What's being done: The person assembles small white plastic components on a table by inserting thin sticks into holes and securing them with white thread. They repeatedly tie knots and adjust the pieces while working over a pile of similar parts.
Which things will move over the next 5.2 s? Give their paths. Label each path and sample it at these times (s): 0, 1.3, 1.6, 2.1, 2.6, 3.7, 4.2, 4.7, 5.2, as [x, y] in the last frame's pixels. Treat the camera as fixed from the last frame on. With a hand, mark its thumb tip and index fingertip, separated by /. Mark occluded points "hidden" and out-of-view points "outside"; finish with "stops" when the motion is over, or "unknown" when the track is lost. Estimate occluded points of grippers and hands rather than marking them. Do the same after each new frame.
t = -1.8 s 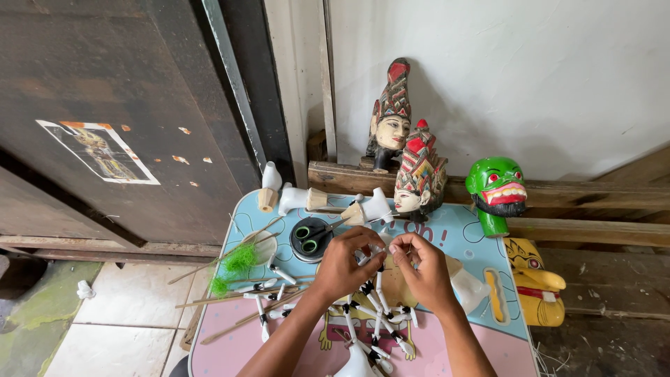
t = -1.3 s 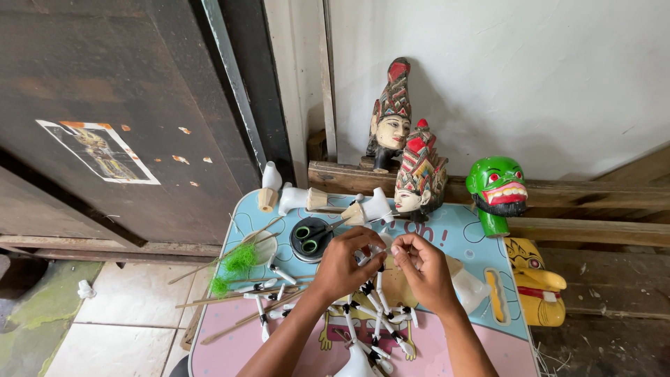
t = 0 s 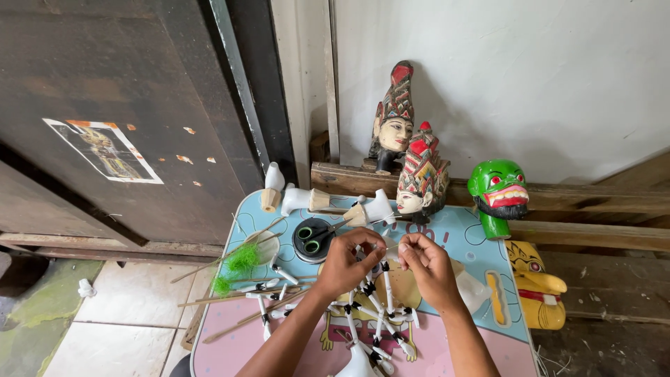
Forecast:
thin white thread: [393, 247] [391, 248] [388, 247] [389, 249] [389, 249] [404, 250] [418, 248] [402, 246] [396, 241]
right hand: [404, 251]/[399, 249] [397, 249]/[396, 230] [391, 247]/[390, 248] [394, 247]/[396, 249] [396, 261]/[391, 255] [431, 245]/[430, 242] [489, 234]/[494, 233] [423, 238]/[418, 231] [410, 236]/[405, 229]

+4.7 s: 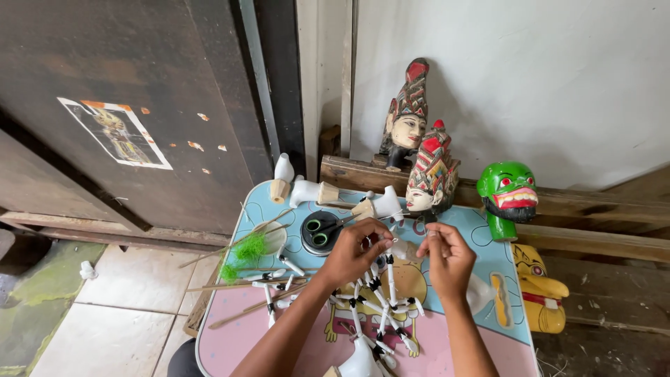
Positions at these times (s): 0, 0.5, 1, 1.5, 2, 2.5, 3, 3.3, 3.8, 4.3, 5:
white jointed puppet arm with black bands: [392, 283] [392, 282] [394, 296] [398, 300] stops
white puppet torso with wooden base: [408, 252] [408, 252] [401, 264] [390, 261] stops
thin white thread: [409, 242] [404, 236] [400, 235] [397, 228] [410, 232] [402, 230] [407, 235] stops
left hand: [389, 242]/[390, 239] [390, 241]/[391, 240] [389, 243]/[391, 239] [369, 237]/[370, 234] [394, 239]/[411, 227] [387, 230]/[390, 226] [409, 249]/[408, 228] [398, 238]/[398, 234] [398, 238]/[402, 236] [398, 236]/[398, 234] [392, 240]/[400, 239]
right hand: [430, 235]/[426, 228] [418, 232]/[413, 226] [409, 233]/[403, 229] [414, 231]/[411, 227] [410, 237]/[406, 233] [412, 233]/[409, 232] [405, 237]/[402, 236] [408, 234]/[404, 234] [405, 238]/[403, 235] [404, 238]/[400, 236] [411, 232]/[408, 232]

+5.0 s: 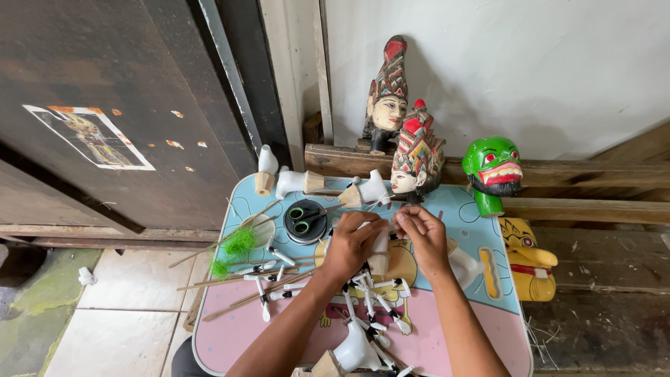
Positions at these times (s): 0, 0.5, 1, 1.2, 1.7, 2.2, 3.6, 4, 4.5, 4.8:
white puppet torso with wooden base: [379, 249] [379, 249] [379, 249] [379, 249] [379, 249] [379, 249] [379, 248] [377, 235] [373, 219] [371, 222]
left hand: [380, 225]/[388, 224] [381, 223]/[388, 225] [391, 222]/[391, 209] [387, 221]/[394, 213] [389, 220]/[390, 218] [388, 221]/[389, 220] [384, 226]/[382, 219] [390, 235]/[378, 221] [382, 225]/[375, 217] [376, 228]/[370, 219]
right hand: [400, 216]/[397, 216] [413, 214]/[411, 213] [397, 218]/[395, 214] [392, 219]/[397, 215] [393, 221]/[401, 221] [392, 223]/[398, 221] [392, 219]/[390, 218] [401, 215]/[400, 214] [402, 216]/[399, 214] [397, 218]/[394, 217]

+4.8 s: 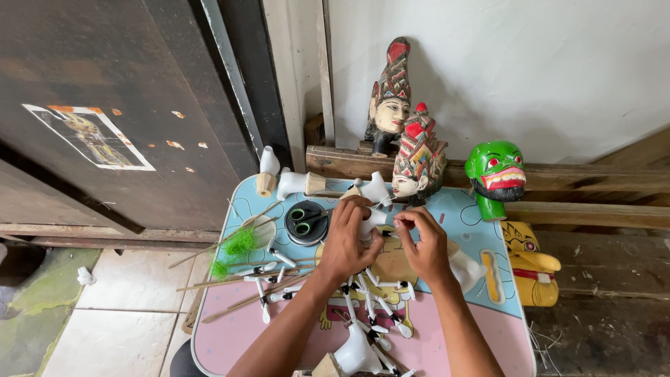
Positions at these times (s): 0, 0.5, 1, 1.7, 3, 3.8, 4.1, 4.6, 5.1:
left hand: [375, 230]/[370, 221] [377, 229]/[373, 219] [378, 230]/[373, 221] [378, 231]/[374, 221] [379, 231]/[374, 221] [389, 229]/[393, 219] [390, 226]/[391, 223] stops

